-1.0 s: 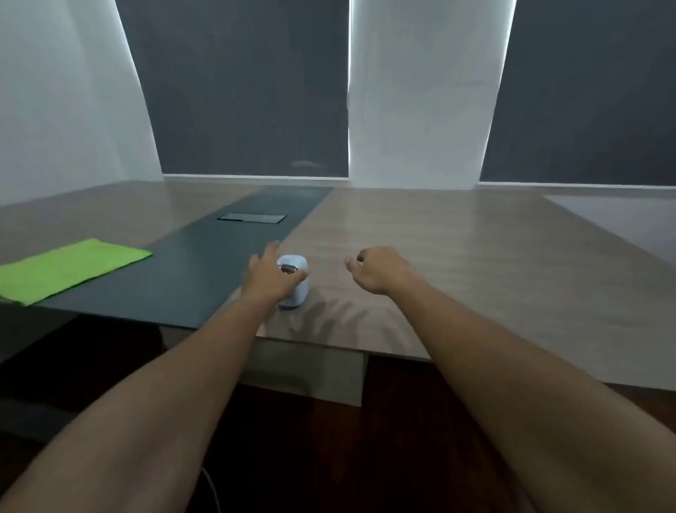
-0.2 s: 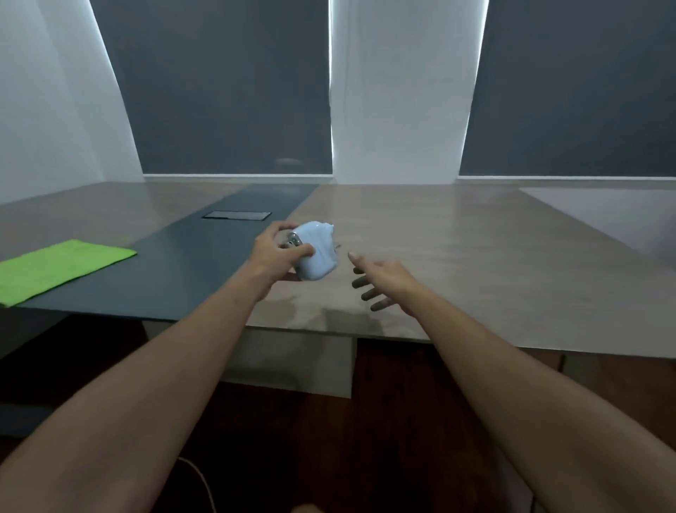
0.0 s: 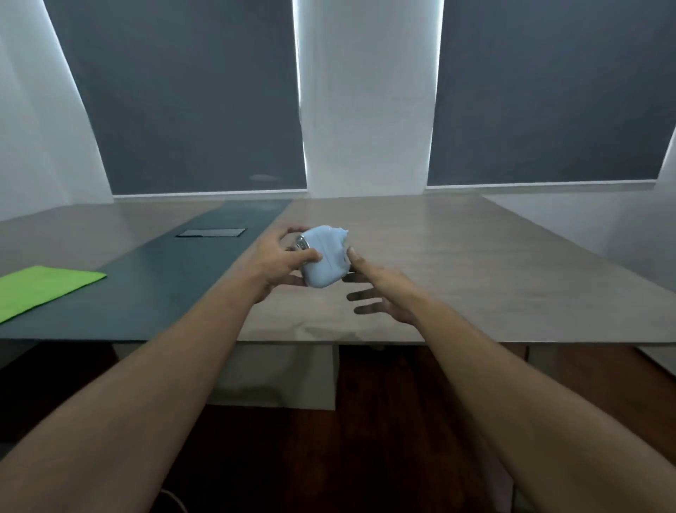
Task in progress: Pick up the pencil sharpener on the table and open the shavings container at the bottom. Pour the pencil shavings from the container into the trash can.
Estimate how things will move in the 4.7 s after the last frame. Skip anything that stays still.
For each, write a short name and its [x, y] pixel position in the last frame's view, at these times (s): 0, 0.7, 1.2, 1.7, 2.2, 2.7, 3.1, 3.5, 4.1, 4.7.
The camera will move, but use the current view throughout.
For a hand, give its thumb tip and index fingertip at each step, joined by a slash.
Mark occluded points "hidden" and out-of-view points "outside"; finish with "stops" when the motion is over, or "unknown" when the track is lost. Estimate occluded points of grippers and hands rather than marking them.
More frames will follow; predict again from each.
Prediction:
light blue pencil sharpener: [324, 256] [429, 257] [438, 264] [433, 259] [424, 264] [428, 297] [432, 303] stops
translucent blue shavings container: hidden hidden hidden hidden [466, 276] [499, 306] [533, 309] [660, 365] outside outside
left hand: [319, 260]/[312, 235] [420, 258]/[416, 232] [432, 255]/[421, 246] [426, 250]/[420, 244] [413, 266]/[413, 240] [432, 303]/[419, 271] [455, 300]/[421, 257] [627, 318]/[593, 296] outside outside
right hand: [348, 250]/[342, 271] [447, 262]/[437, 274] [456, 265]/[441, 287] [450, 258]/[435, 278] [483, 269]/[477, 275] [514, 307]/[516, 306] [545, 320]/[554, 311] [675, 390]/outside outside outside

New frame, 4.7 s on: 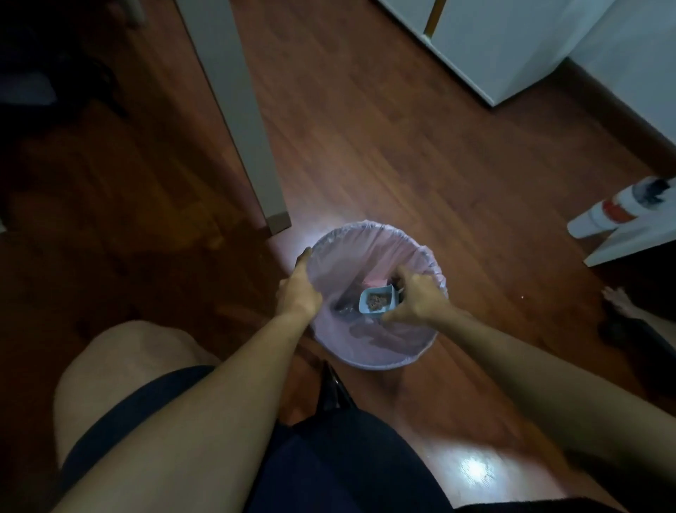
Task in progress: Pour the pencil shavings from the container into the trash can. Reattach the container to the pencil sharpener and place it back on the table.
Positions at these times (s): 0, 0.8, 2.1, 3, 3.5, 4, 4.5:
translucent blue shavings container: [377, 301] [356, 300] hidden hidden hidden hidden hidden
right hand: [378, 320]/[390, 287] [349, 315]/[357, 289] unknown

